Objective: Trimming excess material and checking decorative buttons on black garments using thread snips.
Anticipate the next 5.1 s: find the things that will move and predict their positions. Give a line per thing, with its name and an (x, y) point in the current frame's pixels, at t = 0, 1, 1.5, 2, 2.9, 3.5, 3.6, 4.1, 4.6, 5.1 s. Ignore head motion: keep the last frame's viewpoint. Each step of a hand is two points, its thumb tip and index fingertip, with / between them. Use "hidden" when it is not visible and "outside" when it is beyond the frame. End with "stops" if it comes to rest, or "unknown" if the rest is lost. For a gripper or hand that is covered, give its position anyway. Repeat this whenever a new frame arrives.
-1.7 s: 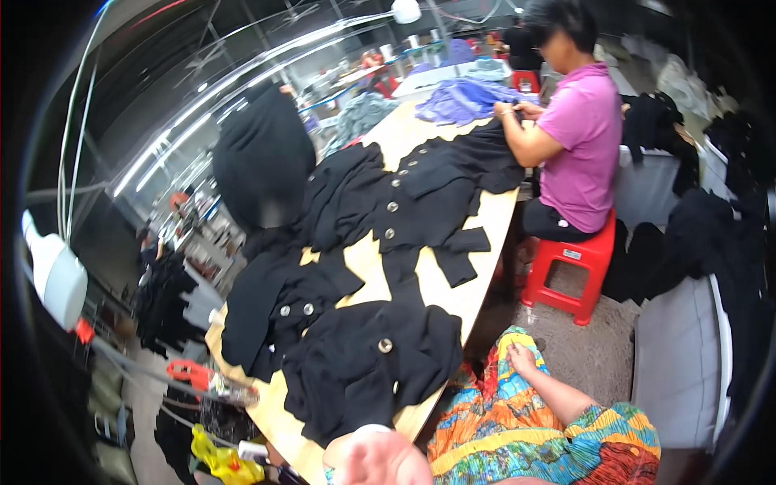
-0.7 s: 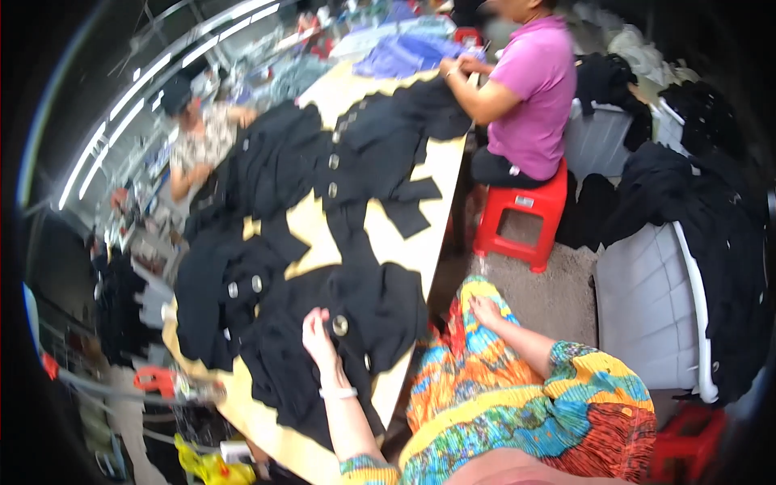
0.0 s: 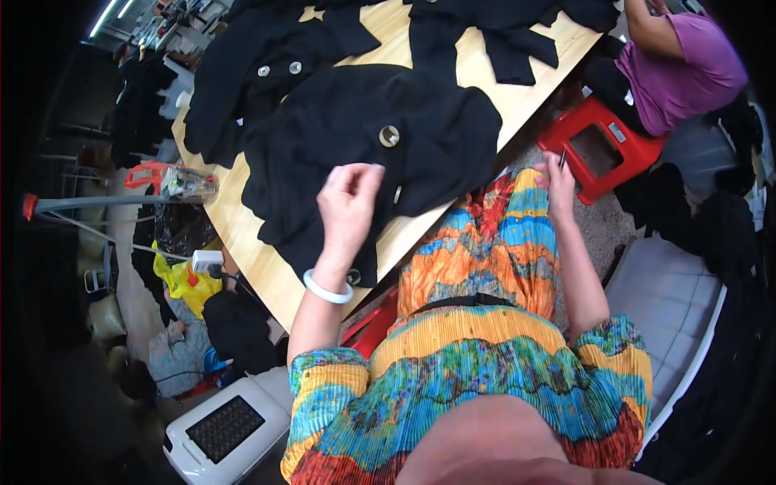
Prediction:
black cardigan with large buttons: (370, 139) (351, 153) (357, 150) (361, 141) (356, 145) (358, 152) (360, 152) (356, 144) (358, 130) (378, 126)
metal thread snips: (561, 161) (426, 102) (423, 122) (442, 118) (424, 122) (426, 108) (429, 104) (428, 52) (432, 126) (432, 130)
left hand: (370, 167)/(366, 169) (358, 106)/(375, 107) (369, 175)/(373, 156) (387, 143)/(385, 124) (369, 147)/(368, 131) (329, 135)/(335, 131) (321, 146)/(329, 143) (363, 176)/(368, 159) (363, 145)/(365, 122) (385, 116)/(392, 124)
right hand: (552, 157)/(542, 155) (394, 122)/(396, 97) (390, 140)/(388, 114) (410, 137)/(404, 104) (399, 140)/(387, 130) (398, 128)/(388, 119) (400, 121)/(390, 113) (390, 62)/(388, 54) (398, 138)/(399, 101) (415, 131)/(419, 108)

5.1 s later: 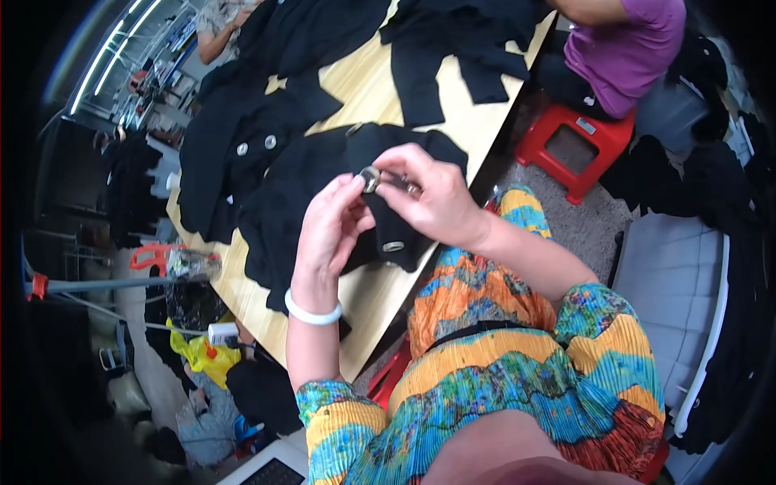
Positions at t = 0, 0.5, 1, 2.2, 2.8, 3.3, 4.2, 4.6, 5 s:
black cardigan with large buttons: (352, 188) (343, 196) (347, 190) (346, 192) (341, 201) (339, 202) (343, 195) stops
metal thread snips: (398, 183) (413, 159) (395, 220) (413, 153) (383, 159) (374, 152) (392, 212) (426, 173) (408, 221)
left hand: (355, 179)/(363, 184) (331, 208)/(345, 189) (329, 229)/(337, 196) (330, 217)/(339, 182) (301, 172)/(326, 163) (346, 225)/(349, 217) (360, 206)/(375, 203) (335, 223)/(349, 204) (336, 236)/(344, 203)
right hand: (383, 187)/(381, 166) (390, 168)/(390, 144) (395, 234)/(392, 220) (405, 166)/(406, 156) (358, 182)/(361, 147) (353, 174)/(355, 150) (394, 211)/(393, 191) (403, 180)/(405, 155) (404, 232)/(404, 213)

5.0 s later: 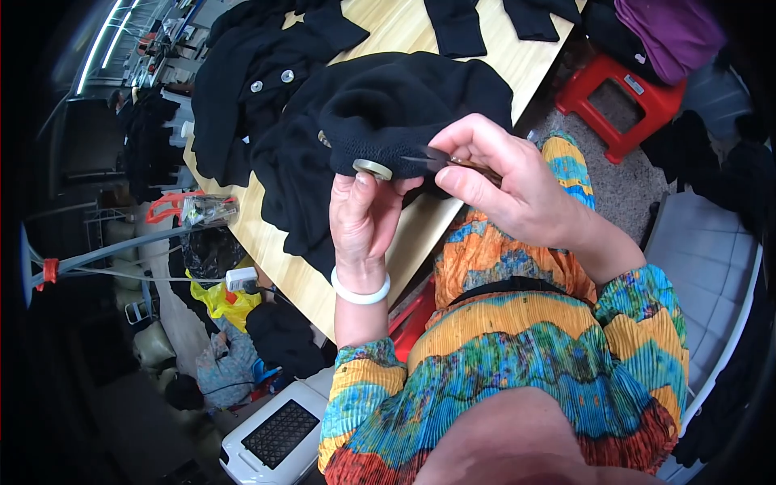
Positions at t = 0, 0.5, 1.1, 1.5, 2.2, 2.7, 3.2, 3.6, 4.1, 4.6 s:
metal thread snips: (446, 162) (433, 172) (463, 102) (448, 127) (447, 95) (449, 138) (436, 153) (441, 150) (440, 154) (484, 155)
left hand: (357, 176)/(368, 137) (371, 195)/(366, 142) (352, 185)/(358, 133) (314, 131)/(352, 97) (386, 143)/(394, 146) (392, 132)/(399, 135) (381, 138)/(392, 142) (386, 142)/(396, 146) (396, 136)/(403, 137) (374, 135)/(391, 135)
right hand: (441, 176)/(442, 152) (438, 187)/(435, 166) (457, 114)/(459, 103) (437, 143)/(432, 109) (416, 116)/(422, 82) (433, 154)/(437, 116) (445, 165)/(443, 136) (443, 160)/(446, 142) (430, 172)/(440, 128) (454, 168)/(452, 139)

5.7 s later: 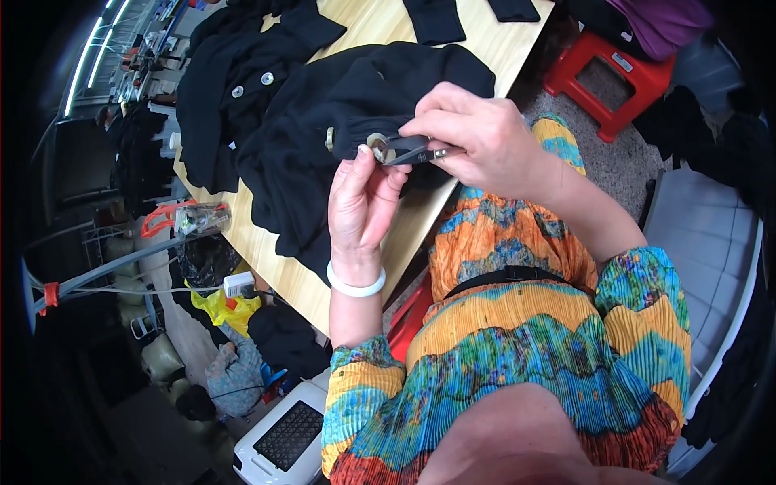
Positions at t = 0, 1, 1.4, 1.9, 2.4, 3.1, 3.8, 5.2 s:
black cardigan with large buttons: (354, 121) (349, 134) (354, 133) (350, 132) (347, 130) (340, 136) (344, 133) (339, 139)
metal thread snips: (421, 152) (405, 129) (408, 156) (399, 179) (381, 183) (374, 173) (383, 169) (467, 30)
left hand: (356, 146)/(380, 142) (391, 180)/(400, 192) (382, 170)/(374, 166) (368, 175)/(381, 170) (354, 168)/(360, 159) (341, 171)/(348, 167) (366, 179)/(368, 177) (358, 135)/(331, 124)
right hand: (429, 145)/(422, 130) (395, 150)/(396, 159) (399, 169)/(399, 174) (395, 189)/(393, 172) (381, 188)/(376, 167) (385, 180)/(386, 183) (388, 177)/(385, 177) (424, 61)/(426, 46)

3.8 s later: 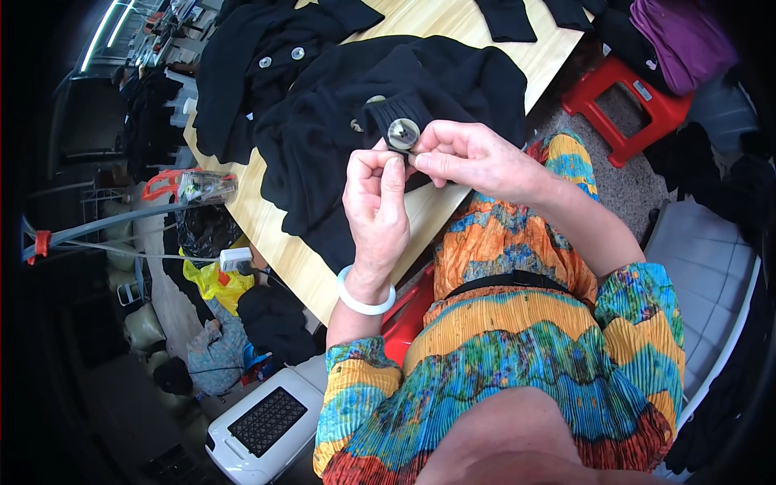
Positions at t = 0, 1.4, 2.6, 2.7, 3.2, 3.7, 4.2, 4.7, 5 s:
black cardigan with large buttons: (382, 112) (396, 116) (448, 89) (452, 89) (498, 101) (472, 100) outside hidden (687, 55)
metal thread snips: (415, 153) (520, 33) hidden hidden hidden hidden outside hidden hidden
left hand: (397, 161)/(399, 159) (390, 118)/(364, 103) (428, 89)/(421, 73) (458, 96)/(447, 63) (485, 115)/(489, 87) (336, 84)/(336, 56) unknown
right hand: (420, 161)/(415, 162) (476, 54)/(477, 42) unknown

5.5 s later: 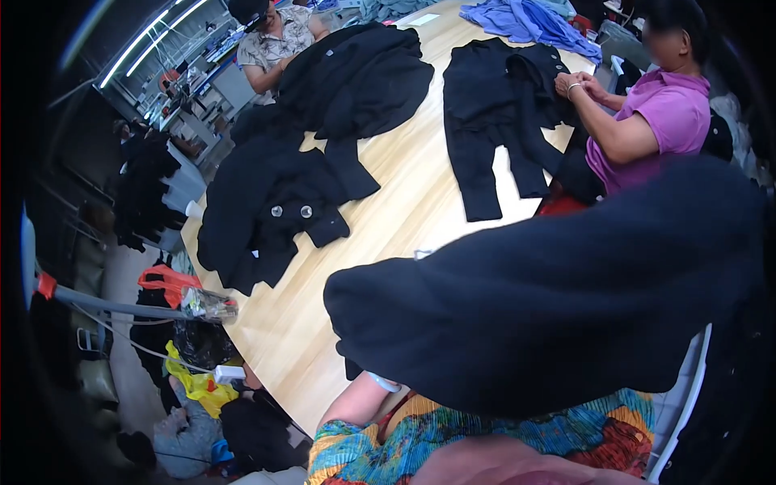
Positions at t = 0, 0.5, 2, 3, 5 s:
black cardigan with large buttons: (546, 303) (325, 62) (394, 91) (394, 91) hidden
metal thread snips: hidden (460, 80) (733, 264) (733, 390) hidden
black knit garment: hidden hidden (734, 324) (734, 345) (654, 158)
left hand: (437, 265)/(431, 250) (395, 157)/(386, 136) (470, 270)/(475, 235) (531, 280)/(533, 251) (580, 168)/(595, 171)
right hand: (528, 66)/(489, 49) (449, 82)/(451, 90) (728, 267)/(739, 252) (733, 380)/(730, 384) unknown

